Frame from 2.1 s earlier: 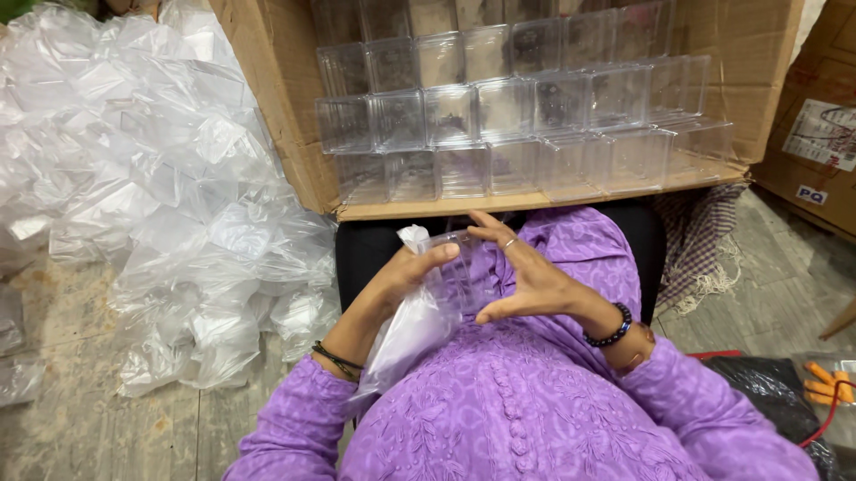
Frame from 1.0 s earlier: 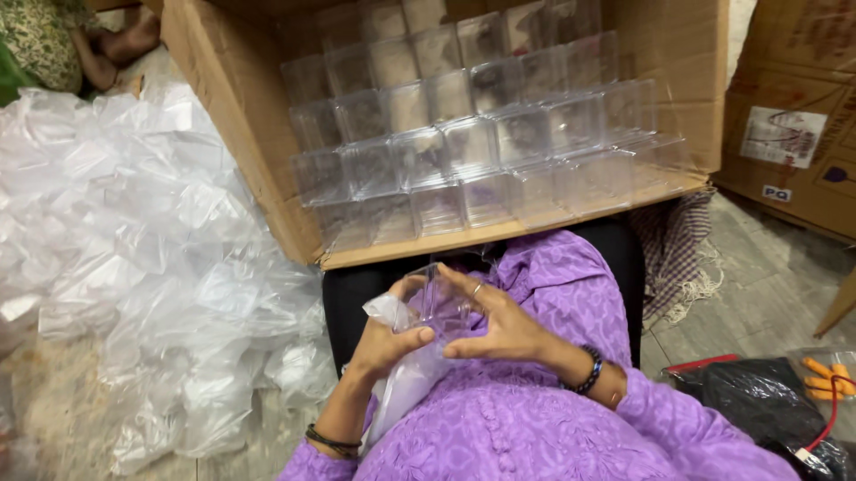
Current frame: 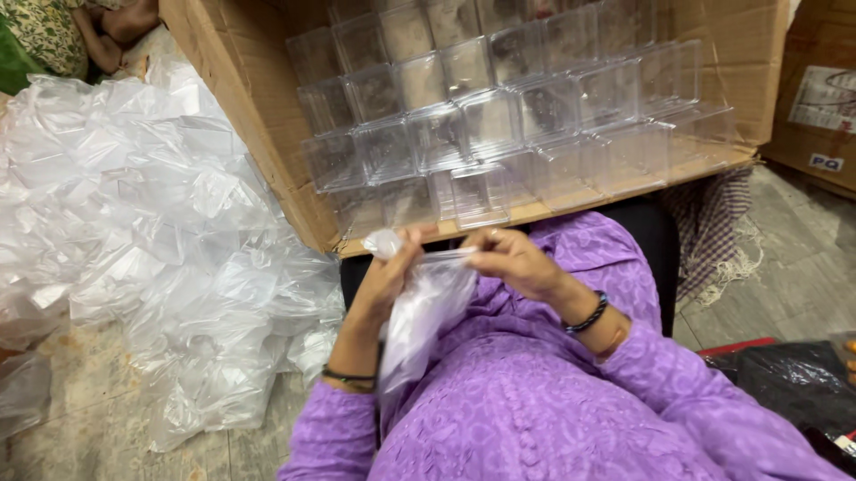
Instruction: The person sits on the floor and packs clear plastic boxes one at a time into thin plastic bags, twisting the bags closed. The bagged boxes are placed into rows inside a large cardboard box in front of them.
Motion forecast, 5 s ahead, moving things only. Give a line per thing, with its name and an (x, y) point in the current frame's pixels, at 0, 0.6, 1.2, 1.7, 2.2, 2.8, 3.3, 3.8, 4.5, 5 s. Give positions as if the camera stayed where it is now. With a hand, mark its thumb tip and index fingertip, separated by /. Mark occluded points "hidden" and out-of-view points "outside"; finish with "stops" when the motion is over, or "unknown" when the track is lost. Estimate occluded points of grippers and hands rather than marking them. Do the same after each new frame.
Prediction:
bunch of thin plastic bags: (421, 301) (457, 244) (409, 337) (404, 385) (215, 215) (307, 277) (403, 298) (439, 312) (532, 233) (517, 266)
clear plastic box: (477, 196) (479, 194) (388, 311) (415, 338) hidden hidden hidden hidden hidden hidden
clear plastic box: hidden hidden hidden hidden hidden hidden (562, 170) (562, 170) (562, 170) (532, 200)
left hand: (415, 240)/(431, 236) (446, 167)/(442, 169) (360, 301)/(369, 300) (384, 324)/(400, 324) (149, 129)/(161, 170) (242, 243)/(245, 223) (377, 247)/(370, 260) (438, 249)/(442, 252) (535, 166)/(539, 161) (514, 197)/(522, 196)
right hand: (474, 262)/(467, 258) (509, 156)/(508, 158) (411, 273)/(418, 278) (380, 295)/(387, 295) (423, 293)/(419, 278) (320, 279)/(304, 239) (420, 233)/(418, 241) (463, 228)/(460, 233) (596, 158)/(594, 143) (590, 192)/(584, 199)

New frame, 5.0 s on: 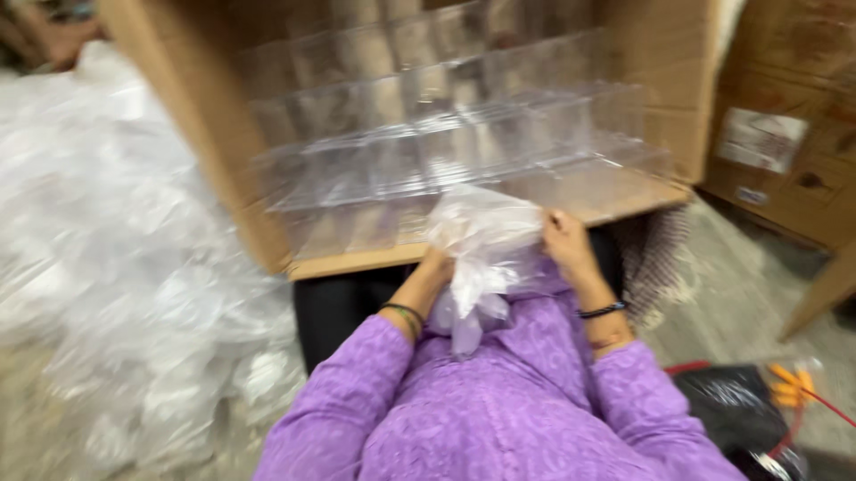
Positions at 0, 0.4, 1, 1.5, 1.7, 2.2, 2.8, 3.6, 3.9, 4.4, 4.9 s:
bunch of thin plastic bags: (475, 287) (445, 315) (372, 396) (162, 318) (239, 356) (345, 345) (409, 336) (516, 267) (505, 283) (451, 350) (379, 333)
clear plastic box: (488, 224) (434, 258) (344, 325) hidden hidden hidden hidden hidden hidden hidden hidden
clear plastic box: hidden hidden hidden hidden hidden (563, 194) (563, 194) (563, 194) (547, 219) (485, 310) (413, 271)
left hand: (472, 219)/(481, 218) (421, 252)/(437, 252) (341, 342)/(360, 341) (113, 277)/(95, 288) (181, 297)/(191, 276) (332, 290)/(327, 294) (407, 274)/(424, 272) (531, 209)/(534, 211) (517, 228)/(517, 209) (442, 307)/(467, 320) (384, 287)/(375, 271)
right hand: (544, 217)/(538, 224) (488, 238)/(488, 245) (348, 347)/(350, 341) (399, 298)/(403, 292) (341, 295)/(339, 271) (373, 281)/(367, 278) (489, 262)/(489, 258) (595, 209)/(595, 217) (580, 223)/(574, 227) (469, 265)/(468, 268) (597, 186)/(668, 130)

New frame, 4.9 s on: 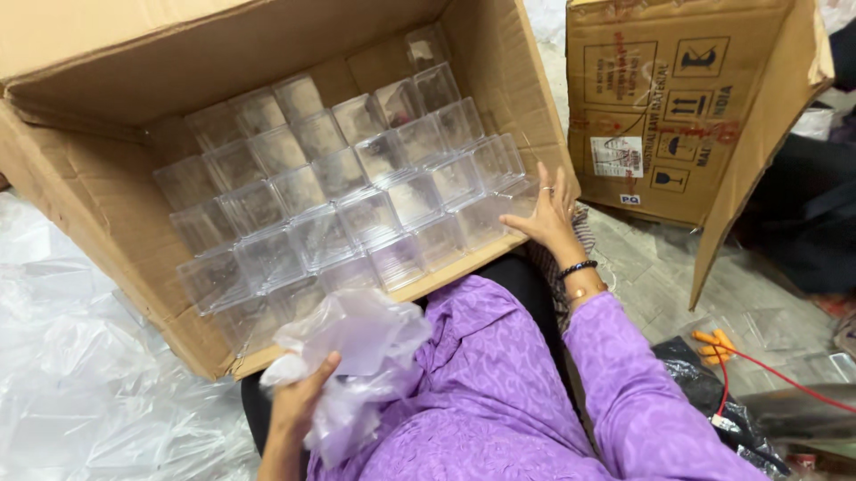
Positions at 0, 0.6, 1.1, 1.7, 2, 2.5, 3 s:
bunch of thin plastic bags: (341, 408) (75, 463) (52, 352) (254, 376) (314, 397) (353, 384) (389, 363)
clear plastic box: (358, 334) (15, 381) hidden hidden hidden hidden hidden
clear plastic box: (519, 204) (432, 251) (454, 251) (298, 309) stops
left hand: (336, 359)/(325, 346) (69, 411)/outside outside (202, 336)/(213, 305) (293, 344)/(291, 345) (333, 325)/(337, 344) (367, 307)/(371, 300)
right hand: (504, 220)/(541, 164) (413, 273)/(438, 222) (448, 273)/(470, 230) (305, 344)/(286, 291) (337, 320)/(332, 321) (365, 310)/(362, 317) (449, 294)/(445, 286)

